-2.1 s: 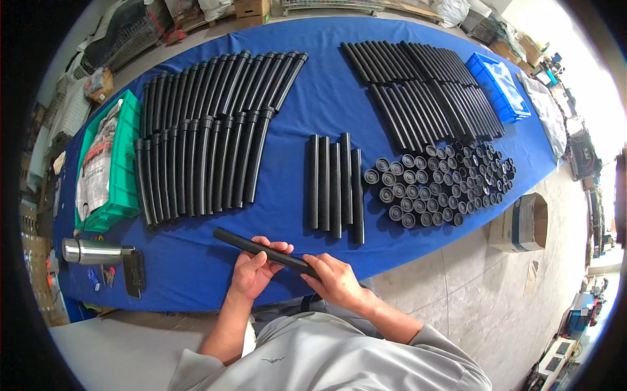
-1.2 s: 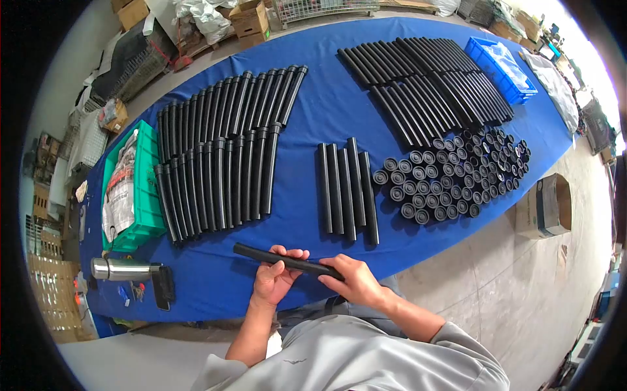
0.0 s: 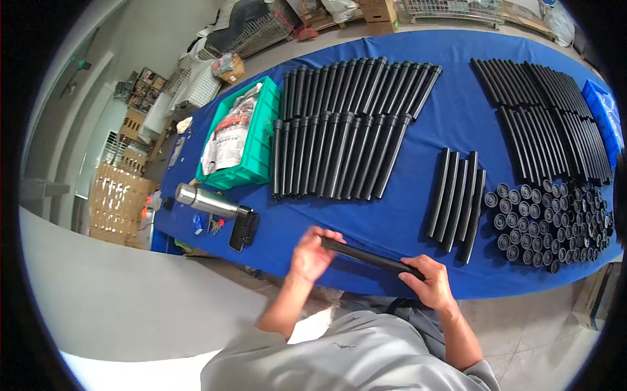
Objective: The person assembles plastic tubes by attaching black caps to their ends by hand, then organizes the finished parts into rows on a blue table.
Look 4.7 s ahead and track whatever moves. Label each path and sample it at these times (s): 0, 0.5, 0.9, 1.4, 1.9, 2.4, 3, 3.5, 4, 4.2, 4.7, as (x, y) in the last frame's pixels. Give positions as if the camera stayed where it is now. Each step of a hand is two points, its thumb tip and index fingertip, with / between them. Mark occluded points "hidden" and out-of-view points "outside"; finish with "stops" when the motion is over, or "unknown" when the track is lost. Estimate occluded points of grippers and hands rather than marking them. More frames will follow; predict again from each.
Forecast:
black plastic tube: (372, 259) (371, 262) (364, 248) (355, 160) (349, 159) stops
black plastic tube: (438, 193) (438, 193) (438, 193) (438, 193) (438, 193) (438, 193) (428, 189) (428, 190) (428, 189) (430, 188) (448, 180)
black plastic tube: (448, 196) (448, 196) (448, 196) (448, 196) (448, 196) (448, 196) (448, 196) (448, 196) (448, 196) (448, 196) (456, 182)
black plastic tube: (457, 205) (457, 205) (457, 205) (457, 205) (457, 205) (457, 205) (457, 205) (457, 205) (457, 205) (457, 205) (464, 183)
black plastic tube: (467, 196) (467, 196) (467, 196) (467, 196) (467, 196) (467, 196) (467, 196) (467, 196) (467, 196) (467, 196) (474, 185)
black plastic tube: (474, 217) (474, 217) (474, 217) (474, 217) (474, 217) (474, 217) (474, 217) (474, 217) (474, 217) (474, 217) (483, 188)
round black cap: (491, 199) (491, 199) (491, 199) (491, 199) (491, 199) (491, 199) (491, 199) (487, 198) (470, 271) (452, 277) (466, 241)
left hand: (318, 242)/(317, 233) (374, 275)/(379, 256) (365, 256)/(366, 241) (362, 153)/(361, 129) (357, 153)/(357, 131) (381, 160)/(372, 142) (429, 201)/(426, 181) (429, 202)/(422, 182) (442, 236)/(441, 195) (444, 261)/(461, 227) (460, 231)/(473, 212)
right hand: (402, 277)/(405, 261) (400, 280)/(402, 264) (408, 273)/(423, 239) (408, 269)/(413, 248) (408, 268)/(411, 252) (407, 271)/(408, 258) (422, 268)/(426, 262) (490, 209)/(491, 189) (466, 281)/(474, 260) (447, 287)/(454, 268) (459, 249)/(465, 230)

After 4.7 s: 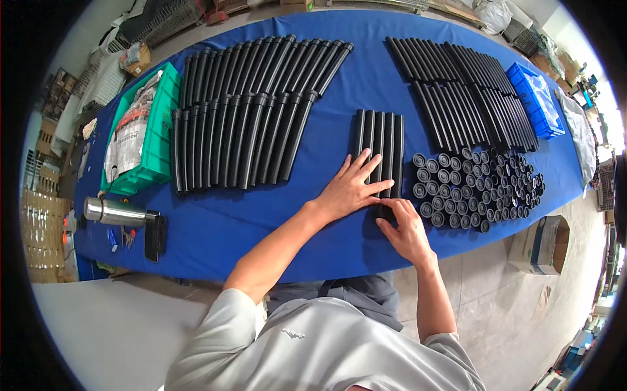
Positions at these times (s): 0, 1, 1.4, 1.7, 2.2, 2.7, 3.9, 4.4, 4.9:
black plastic tube: (359, 154) (342, 153) (297, 232) (293, 237) (307, 248) (319, 254) (301, 248) (309, 250) (314, 256)
round black cap: (387, 214) (378, 227) (385, 219) stops
left hand: (378, 204)/(390, 184) (348, 168)/(351, 136) (320, 249)/(309, 230) (305, 247)/(292, 226) (306, 260)/(300, 234) (310, 268)/(305, 255) (289, 249)/(296, 262) (301, 258)/(303, 244) (307, 271)/(307, 251)
right hand: (381, 222)/(384, 203) (375, 234)/(383, 214) (387, 228)/(403, 209) (326, 262)/(326, 230) (323, 260)/(320, 239) (325, 262)/(326, 248) (325, 264)/(324, 246) (331, 265)/(325, 240) (332, 264)/(327, 242)

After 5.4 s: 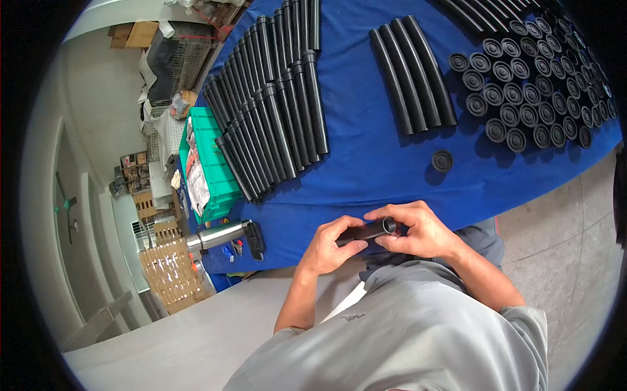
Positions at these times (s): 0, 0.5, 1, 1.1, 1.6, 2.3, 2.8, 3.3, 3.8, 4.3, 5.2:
black plastic tube: (363, 232) (315, 222) (354, 223) (355, 225) (361, 233) (360, 235) (316, 203) (327, 187) (331, 190) (329, 190) (347, 194)
round black cap: (442, 160) (442, 160) (442, 160) (442, 160) (442, 160) (442, 160) (445, 159) (405, 173) (407, 177) (404, 179) (425, 185)
left hand: (364, 246)/(362, 226) (313, 231)/(315, 208) (351, 232)/(352, 238) (355, 232)/(336, 215) (363, 245)/(358, 228) (372, 247)/(395, 239) (357, 203)/(351, 188) (340, 191)/(341, 174) (355, 190)/(352, 176) (357, 189)/(354, 174) (336, 198)/(338, 183)
right hand: (378, 242)/(370, 220) (366, 253)/(360, 207) (376, 237)/(373, 216) (377, 237)/(373, 215) (379, 243)/(367, 220) (372, 246)/(384, 223) (425, 184)/(420, 152) (392, 191)/(390, 167) (389, 192)/(387, 171) (390, 193)/(387, 173) (398, 201)/(397, 181)

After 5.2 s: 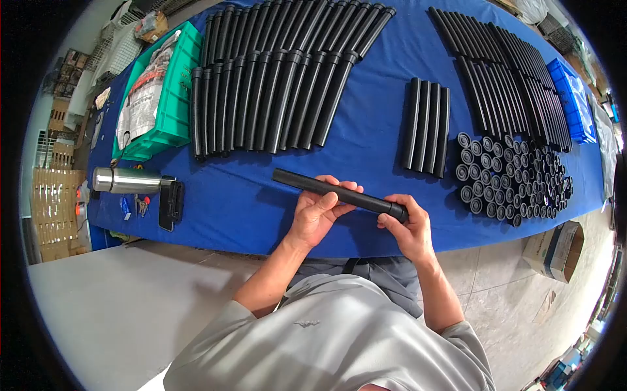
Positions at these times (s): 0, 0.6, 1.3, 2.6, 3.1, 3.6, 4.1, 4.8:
round black cap: (399, 212) (398, 214) (391, 223) (393, 226) stops
right hand: (381, 217)/(386, 200) (381, 218)/(383, 202) (375, 228)/(379, 216) (377, 224)/(384, 206) (373, 230)/(378, 213) (372, 228)/(380, 209) (370, 238)/(373, 221) (372, 228)/(379, 206)

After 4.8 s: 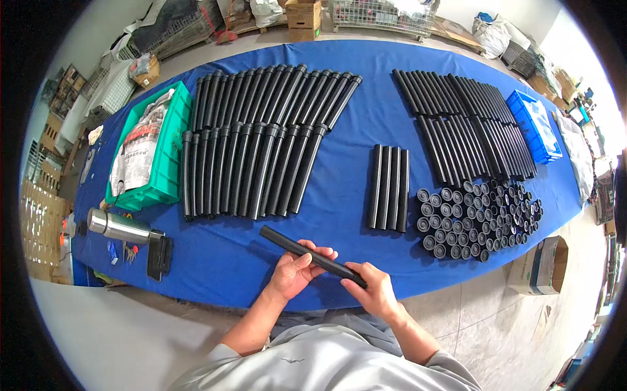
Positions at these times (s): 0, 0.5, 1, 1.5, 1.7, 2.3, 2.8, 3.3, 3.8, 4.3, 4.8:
right hand: (343, 281)/(348, 262) (342, 287)/(348, 267) (345, 283)/(350, 266) (345, 286)/(345, 275) (344, 283)/(351, 267) (350, 277)/(353, 262) (348, 285)/(352, 270) stops

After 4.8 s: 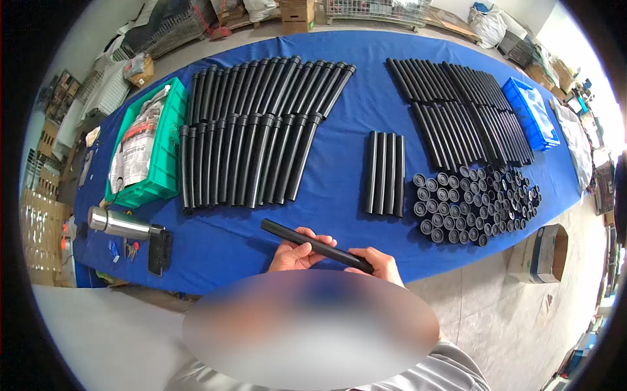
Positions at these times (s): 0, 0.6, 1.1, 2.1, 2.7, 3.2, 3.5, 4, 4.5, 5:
black plastic tube: (316, 246) (314, 244) (311, 254) (188, 167) stops
black plastic tube: (371, 173) (371, 173) (371, 173) (371, 173) (371, 173) (371, 173) (371, 173) (358, 171) stops
round black cap: (367, 267) (366, 259) (364, 259) (194, 125) stops
round black cap: (418, 180) (418, 180) (418, 180) (418, 180) (418, 180) (418, 180) (418, 180) (418, 180) (422, 167) (399, 233)
left hand: (308, 245)/(313, 234) (304, 242)/(311, 231) (323, 269)/(329, 249) (198, 156)/(189, 135) (197, 157)/(183, 140) (337, 194)/(337, 177) (381, 196)/(383, 169) (361, 182)/(360, 163) (360, 183)/(363, 172) (360, 183)/(362, 171)
right hand: (349, 270)/(353, 252) (350, 266)/(352, 248) (348, 268)/(348, 250) (350, 260)/(354, 232) (349, 261)/(351, 237) (350, 264)/(350, 258) (350, 264)/(350, 256) (411, 206)/(417, 201) (420, 174)/(429, 160) (393, 240)/(408, 223)

